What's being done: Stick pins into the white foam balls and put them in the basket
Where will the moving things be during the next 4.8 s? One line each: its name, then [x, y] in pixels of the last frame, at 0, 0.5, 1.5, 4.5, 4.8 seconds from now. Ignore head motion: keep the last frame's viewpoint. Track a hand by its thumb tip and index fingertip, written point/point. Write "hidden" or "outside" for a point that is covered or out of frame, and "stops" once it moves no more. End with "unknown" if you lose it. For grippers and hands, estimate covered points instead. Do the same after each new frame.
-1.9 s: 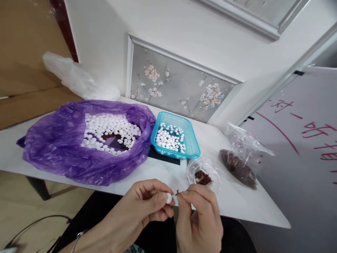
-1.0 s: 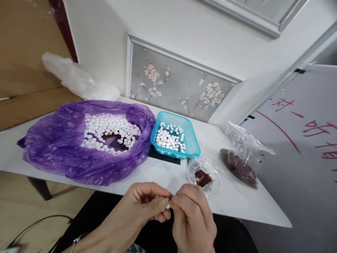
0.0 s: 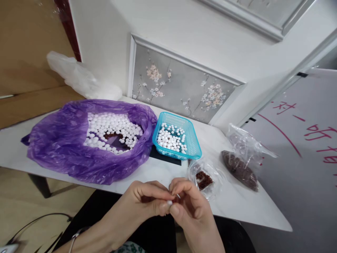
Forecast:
right hand: [172, 206]/[174, 198] [185, 212]/[181, 194] [174, 217]/[179, 198] [214, 172]/[213, 171] [214, 175]/[213, 173]

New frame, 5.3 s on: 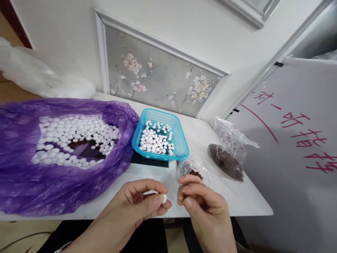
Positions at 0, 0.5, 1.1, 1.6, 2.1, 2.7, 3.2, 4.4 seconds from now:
white foam ball: [164, 199] [153, 206] [143, 205] [142, 210] [142, 208] [146, 209] [146, 214] [148, 215]
small brown pin: [182, 196] [173, 202] [156, 214] [153, 215] [151, 219] [150, 215] [149, 218] hidden
left hand: [166, 195]/[164, 191] [156, 201]/[156, 200] [145, 203]/[148, 196] [142, 213]/[147, 201] [148, 218]/[148, 205] [149, 208]/[150, 203] [149, 214]/[150, 215] [151, 211]/[153, 219]
right hand: [183, 198]/[184, 196] [177, 203]/[175, 204] [163, 214]/[165, 210] [158, 217]/[157, 218] [157, 225]/[159, 228] [154, 218]/[154, 228] [152, 219]/[152, 229] [150, 208]/[157, 209]

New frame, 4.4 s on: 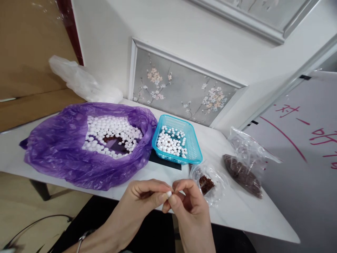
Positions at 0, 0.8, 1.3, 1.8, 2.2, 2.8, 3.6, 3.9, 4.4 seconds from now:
white foam ball: hidden hidden hidden hidden [167, 174] [184, 182] [186, 184] [186, 184] [182, 188]
small brown pin: hidden hidden hidden hidden hidden [209, 181] [205, 183] [193, 187] [186, 188]
left hand: [172, 191]/[174, 197] [183, 144]/[181, 134] [136, 143]/[136, 138] [134, 136]/[133, 132] [171, 174]/[172, 172] [187, 181]/[187, 181] [189, 183]/[189, 183] [190, 183]/[191, 183] [187, 192]/[186, 188]
right hand: [170, 191]/[175, 194] [194, 194]/[188, 190] [219, 194]/[214, 191] [204, 179]/[196, 182] [201, 181]/[196, 186] [216, 183]/[216, 192] [209, 185]/[207, 184] [199, 186]/[196, 188] [192, 190]/[188, 190]

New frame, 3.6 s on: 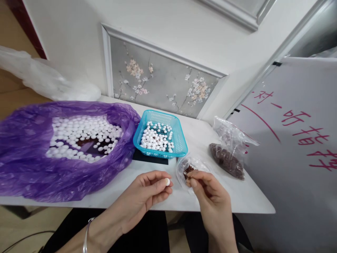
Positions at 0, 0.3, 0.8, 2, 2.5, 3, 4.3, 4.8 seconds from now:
white foam ball: [167, 182] [165, 183] [160, 189] [158, 187] [156, 185] [160, 191] [158, 174] hidden
small brown pin: [187, 178] [174, 184] [165, 187] [163, 184] [160, 182] hidden hidden hidden
left hand: [170, 181]/[171, 181] [169, 181]/[170, 181] [165, 192]/[164, 187] [163, 189]/[165, 187] [159, 186]/[162, 184] [163, 191]/[166, 188] [159, 173]/[161, 163] [113, 133]/[118, 126]
right hand: [192, 179]/[190, 178] [180, 182]/[177, 185] [172, 188]/[166, 190] [167, 189]/[163, 198] [170, 185]/[165, 185] [165, 185]/[163, 185] [173, 192]/[165, 198] unknown

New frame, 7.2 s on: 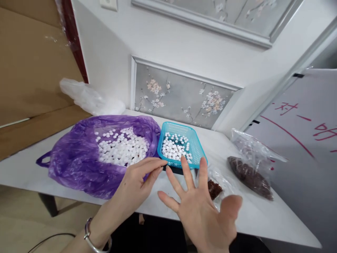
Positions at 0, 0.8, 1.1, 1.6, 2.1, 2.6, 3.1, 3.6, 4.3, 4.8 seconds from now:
white foam ball: hidden hidden hidden hidden hidden [163, 184] [175, 190] [177, 191] [173, 188] [171, 188]
small brown pin: hidden hidden hidden hidden hidden hidden hidden [215, 183] [219, 185] [209, 195]
left hand: [159, 167]/[168, 164] [129, 162]/[138, 155] [130, 158]/[137, 164] [143, 159]/[144, 152] [127, 151]/[130, 151] [162, 184]/[164, 179] [174, 192]/[173, 184] [181, 198]/[178, 182] [175, 193]/[173, 186] [170, 188]/[171, 185]
right hand: [241, 194]/[201, 157] [226, 206]/[222, 166] [218, 192]/[224, 221] [173, 191]/[169, 184] [165, 150]/[156, 146] [212, 184]/[206, 188] [210, 184]/[205, 188] [219, 183]/[213, 184] [225, 186]/[221, 182] [214, 197]/[210, 195]

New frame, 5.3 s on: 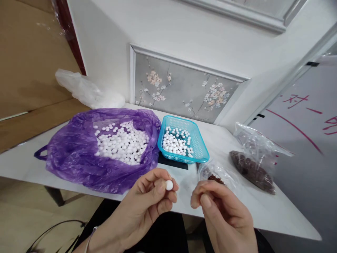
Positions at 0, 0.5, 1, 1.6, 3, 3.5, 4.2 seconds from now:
white foam ball: [169, 185] [169, 190] [171, 193] [171, 194] [175, 174] [175, 172] [175, 176]
small brown pin: [200, 196] [183, 201] [177, 200] [176, 197] [179, 177] [181, 175] [178, 180]
left hand: [168, 183]/[167, 179] [169, 189]/[172, 188] [172, 193]/[173, 190] [174, 193]/[173, 191] [176, 173]/[174, 173] [176, 170]/[175, 171] [177, 174]/[176, 176]
right hand: [205, 195]/[202, 191] [186, 196]/[184, 197] [180, 198]/[178, 211] [181, 195]/[178, 207] [181, 181]/[183, 174] [183, 175]/[179, 174] [177, 178]/[182, 182]

